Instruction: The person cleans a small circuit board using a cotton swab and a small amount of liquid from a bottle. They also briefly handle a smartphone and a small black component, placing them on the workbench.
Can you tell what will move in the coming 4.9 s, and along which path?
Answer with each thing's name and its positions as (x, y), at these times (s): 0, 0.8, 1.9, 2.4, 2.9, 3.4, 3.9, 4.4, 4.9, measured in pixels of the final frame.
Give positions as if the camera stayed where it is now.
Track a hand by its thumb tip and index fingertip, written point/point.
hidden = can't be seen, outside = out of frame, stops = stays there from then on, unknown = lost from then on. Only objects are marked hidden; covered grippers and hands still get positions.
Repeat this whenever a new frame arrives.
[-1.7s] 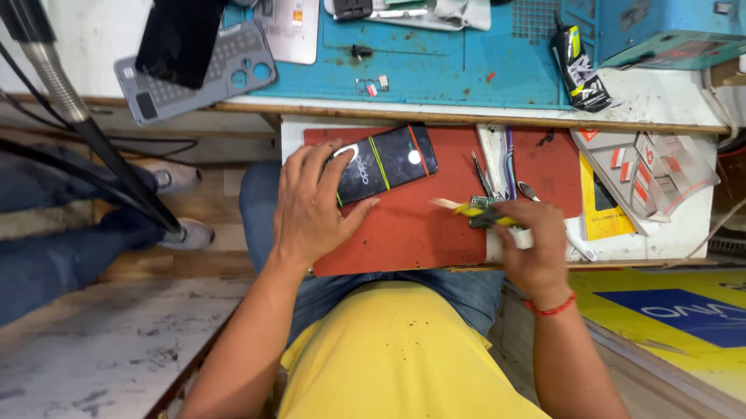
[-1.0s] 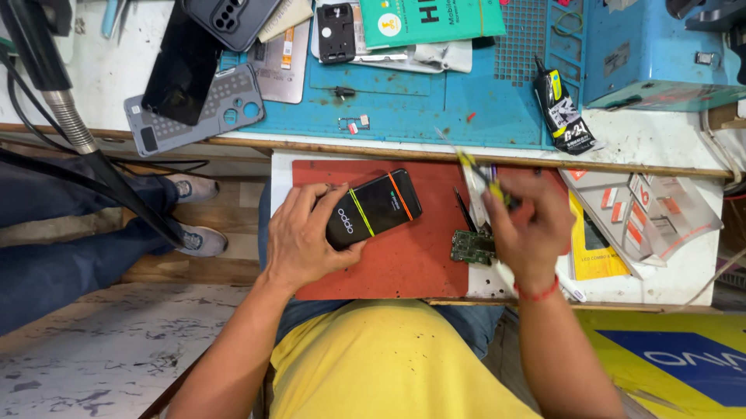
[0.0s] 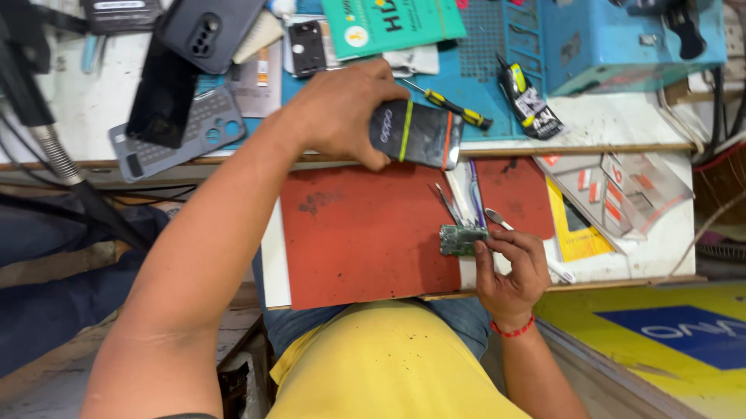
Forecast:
black smartphone with rubber bands: (414, 132) (401, 118) (407, 110) (420, 98) (432, 108) stops
small green circuit board: (463, 240) (450, 244) (349, 231) (350, 228) (347, 213) (356, 221) (356, 224) (356, 216) (357, 217)
white toothbrush: (513, 233) (513, 233) (513, 233) (513, 233) (507, 242) (373, 239) (367, 251) (335, 245) (349, 206)
left hand: (380, 161)/(404, 96) (303, 186)/(296, 175) (345, 257)/(334, 219) (346, 252)/(332, 218) (348, 237)/(327, 209) (353, 246)/(339, 214) (352, 248)/(336, 219) (346, 245)/(333, 212) (352, 244)/(335, 211)
right hand: (480, 242)/(491, 245) (455, 262)/(453, 229) (407, 150)/(411, 84) (415, 143)/(443, 85) (510, 241)/(520, 228) (409, 241)/(401, 213) (412, 260)/(383, 232) (408, 256)/(373, 225) (405, 240)/(371, 208)

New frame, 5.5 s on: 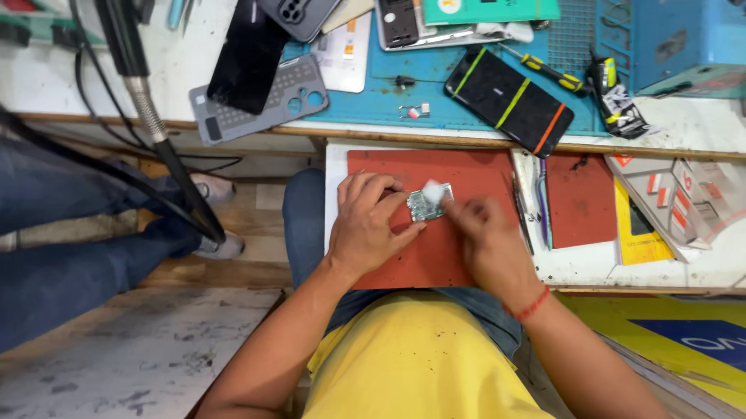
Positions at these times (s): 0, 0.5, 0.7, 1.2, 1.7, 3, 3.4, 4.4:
white toothbrush: (439, 197) (444, 192) (449, 192) (427, 222) (434, 203) (429, 209) (442, 197) (436, 217)
right hand: (467, 231)/(442, 197) (474, 240)/(440, 207) (475, 240)/(441, 210) (473, 246)/(445, 207) (463, 233)/(440, 200) (460, 243)/(436, 212) (468, 239)/(441, 206) (473, 245)/(447, 209)

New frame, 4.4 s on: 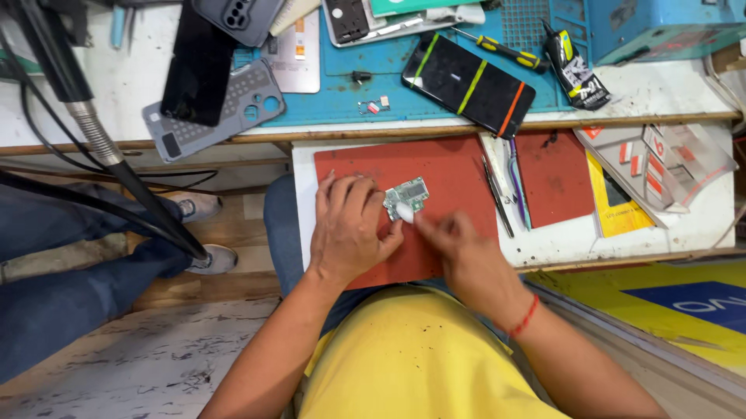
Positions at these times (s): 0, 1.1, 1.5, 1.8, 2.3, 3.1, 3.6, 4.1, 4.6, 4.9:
white toothbrush: (409, 216) (412, 194) (418, 211) (437, 214) (435, 224) (433, 220) (433, 220) (433, 218) (422, 184) (407, 203)
blue electric rotary tool: hidden hidden hidden (29, 103) outside outside outside hidden hidden hidden
left hand: (396, 224)/(381, 197) (395, 228)/(378, 193) (393, 227)/(379, 196) (359, 246)/(318, 149) (190, 30)/outside unknown
right hand: (450, 241)/(420, 207) (444, 236)/(413, 206) (455, 236)/(427, 205) (444, 232)/(435, 205) (443, 241)/(436, 215) (438, 237)/(435, 213) (439, 235)/(434, 212) (440, 229)/(436, 202) (444, 233)/(416, 199) (446, 236)/(416, 206)

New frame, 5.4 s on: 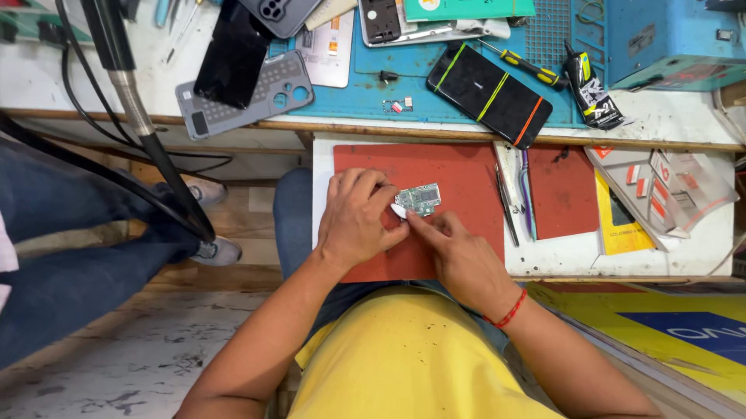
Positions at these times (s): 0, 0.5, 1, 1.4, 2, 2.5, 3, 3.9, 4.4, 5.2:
white toothbrush: (403, 214) (419, 204) (445, 182) (418, 200) (414, 218) (410, 217) (413, 217) (418, 221) (409, 204) (435, 194)
right hand: (447, 231)/(420, 197) (455, 232)/(428, 201) (461, 231)/(435, 196) (452, 232)/(422, 201) (462, 236)/(432, 205) (456, 233)/(428, 200) (458, 234)/(426, 201) (462, 237)/(432, 203) (453, 231)/(420, 199) (463, 238)/(437, 203)

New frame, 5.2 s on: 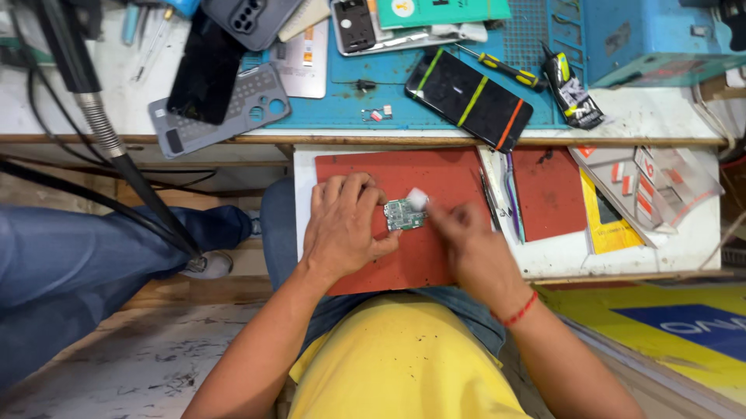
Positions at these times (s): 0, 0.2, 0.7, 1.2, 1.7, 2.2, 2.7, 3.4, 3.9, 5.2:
white toothbrush: (423, 204) (431, 196) (432, 192) (430, 199) (426, 209) (414, 220) (402, 234) (413, 206) (409, 224) (419, 210)

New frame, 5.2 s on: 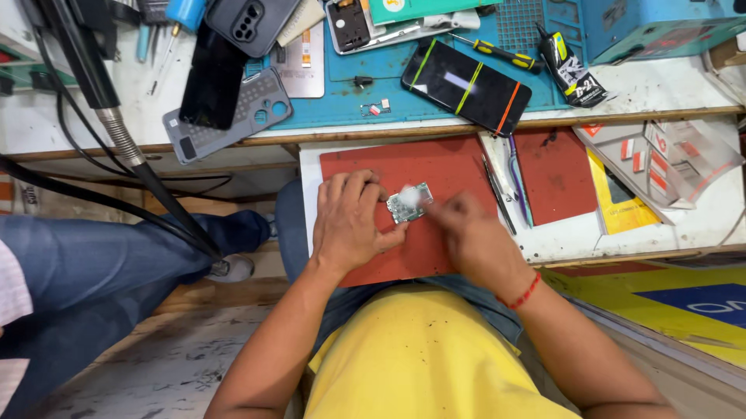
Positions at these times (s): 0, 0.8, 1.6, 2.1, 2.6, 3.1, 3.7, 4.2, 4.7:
black smartphone with rubber bands: (466, 86) (466, 86) (457, 90) (443, 154) (345, 236) (373, 216) (369, 222) stops
small green circuit board: (409, 203) (406, 202) (403, 203) (400, 207) (409, 200) (457, 171) (456, 177) stops
white toothbrush: (416, 200) (442, 202) (409, 227) stops
left hand: (399, 227)/(380, 199) (396, 225)/(379, 196) (396, 227)/(379, 196) (397, 226)/(368, 185) (344, 235)/(344, 221) (372, 218)/(357, 198) (359, 186)/(353, 176) (363, 118)/(360, 110) (368, 104)/(361, 103)
right hand: (449, 232)/(419, 202) (472, 225)/(451, 202) (473, 150)/(503, 56) (475, 193)/(464, 121) (408, 219)/(405, 171) (445, 184)/(465, 159) (388, 112)/(386, 99) (385, 110)/(386, 104) (425, 92)/(427, 90)

